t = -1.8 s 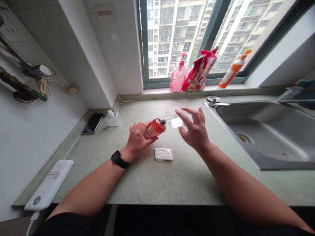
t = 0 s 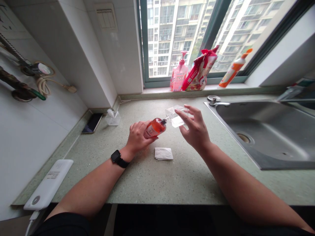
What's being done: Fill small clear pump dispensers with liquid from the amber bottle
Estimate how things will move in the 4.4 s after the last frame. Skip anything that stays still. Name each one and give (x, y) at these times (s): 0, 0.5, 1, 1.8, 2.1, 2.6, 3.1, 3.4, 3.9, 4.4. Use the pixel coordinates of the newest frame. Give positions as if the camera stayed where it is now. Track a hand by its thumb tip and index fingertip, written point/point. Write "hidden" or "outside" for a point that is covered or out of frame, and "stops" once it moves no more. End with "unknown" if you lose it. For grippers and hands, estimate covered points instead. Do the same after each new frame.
right hand: (184, 124)/(175, 110) (185, 123)/(175, 110) (175, 126)/(175, 110) (173, 127)/(179, 107) (172, 126)/(181, 106) stops

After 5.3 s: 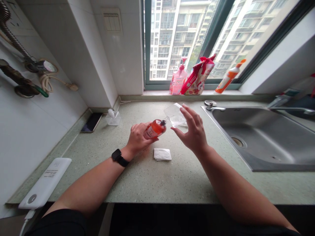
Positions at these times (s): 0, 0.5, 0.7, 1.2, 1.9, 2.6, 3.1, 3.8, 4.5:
amber bottle: (155, 129) (154, 128) (153, 127) (149, 124) (150, 125) (151, 127) (151, 128) stops
clear square dispenser bottle: (175, 116) (172, 113) (170, 112) (162, 107) (161, 106) (160, 108) (159, 108) (157, 109) (157, 108)
left hand: (159, 139)/(153, 124) (158, 139)/(151, 124) (157, 137)/(149, 123) (154, 134)/(145, 120) (155, 134)/(147, 121) (156, 136)/(148, 124) (156, 136)/(148, 124) (156, 138)/(148, 124) (156, 139)/(148, 124)
right hand: (173, 126)/(181, 108) (171, 124)/(177, 105) (169, 122)/(174, 103) (164, 116)/(166, 96) (164, 117)/(165, 96) (163, 118)/(162, 99) (163, 119)/(162, 100) (162, 120)/(159, 102) (163, 120)/(158, 102)

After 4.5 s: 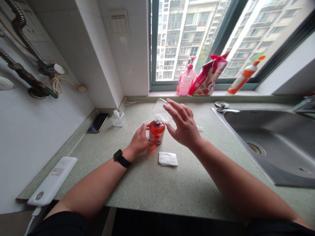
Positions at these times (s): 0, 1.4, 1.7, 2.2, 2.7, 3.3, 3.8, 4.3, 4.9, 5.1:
amber bottle: (157, 132) (157, 132) (156, 133) (156, 133) (157, 133) (156, 133) (156, 132) (156, 132) (153, 130) (149, 128)
left hand: (162, 142)/(153, 126) (160, 139)/(152, 121) (160, 139)/(152, 121) (160, 139)/(152, 121) (160, 139)/(152, 121) (160, 138)/(152, 122) (160, 138)/(152, 122) (160, 140)/(155, 125) (158, 137)/(151, 124) (153, 133)/(146, 120)

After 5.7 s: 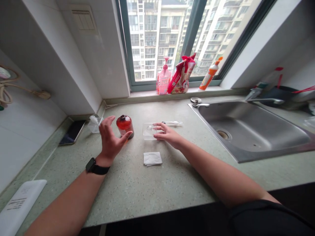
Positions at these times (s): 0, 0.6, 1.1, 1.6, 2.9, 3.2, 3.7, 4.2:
clear square dispenser bottle: (150, 131) (146, 138) (146, 138) (146, 139) (147, 142) (146, 141) (149, 142) (150, 142)
white pump head with tube: (174, 123) (174, 123) (174, 123) (174, 120) (154, 139) (151, 138) (148, 135) (148, 136)
left hand: (131, 133)/(115, 118) (146, 147)/(141, 133) (145, 146)/(140, 135) (146, 146)/(141, 133) (150, 152)/(145, 133) (150, 151)/(144, 133) (148, 149)/(145, 134) (148, 149)/(144, 135)
right hand: (152, 137)/(152, 126) (152, 146)/(147, 132) (175, 123)/(175, 117) (173, 121)/(174, 119) (155, 144)/(153, 136) (152, 142)/(148, 136) (150, 140)/(145, 135) (156, 140)/(147, 135)

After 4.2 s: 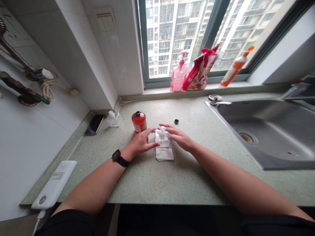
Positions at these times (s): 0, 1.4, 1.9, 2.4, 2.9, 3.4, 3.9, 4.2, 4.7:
clear square dispenser bottle: (162, 138) (161, 137) (163, 139) (159, 140) (101, 120) (108, 127) (108, 130) stops
white pump head with tube: (162, 132) (162, 132) (165, 135) (161, 138) (97, 112) (105, 120) (104, 124) stops
left hand: (160, 145)/(157, 131) (160, 144)/(156, 129) (161, 148)/(158, 129) (158, 150)/(155, 131) (108, 120)/(95, 115) (115, 126)/(101, 127) (116, 131)/(101, 128) (108, 120)/(89, 114) (142, 129)/(133, 117)
right hand: (168, 137)/(160, 131) (165, 136)/(161, 127) (164, 140)/(161, 135) (165, 143)/(161, 134) (178, 124)/(177, 118) (174, 129)/(172, 120) (176, 127)/(172, 123) (177, 126)/(173, 124) (174, 125)/(171, 122)

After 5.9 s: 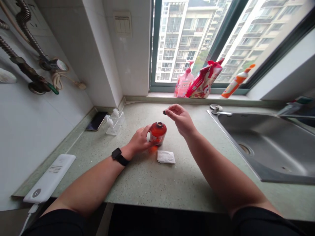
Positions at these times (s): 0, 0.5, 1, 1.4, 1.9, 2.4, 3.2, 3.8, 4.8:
amber bottle: (158, 134) (157, 134) (156, 134) (157, 134) (157, 133) (156, 134) (156, 134) (149, 130) (130, 118)
small black bottle cap: (165, 112) (165, 116) (164, 120) (161, 122) (161, 122) (162, 121) (163, 122) (152, 119) (129, 108)
left hand: (160, 142)/(156, 126) (158, 142)/(155, 126) (157, 141)/(155, 127) (158, 141)/(156, 126) (158, 141)/(155, 126) (157, 141)/(155, 127) (157, 141)/(156, 126) (151, 136)/(146, 123) (134, 123)/(120, 107)
right hand: (164, 111)/(167, 112) (162, 121)/(163, 120) (159, 125)/(157, 123) (166, 115)/(162, 118) (166, 114)/(164, 115) (159, 125)/(155, 123) (159, 125)/(154, 123) (159, 123)/(156, 117) (164, 127)/(162, 119)

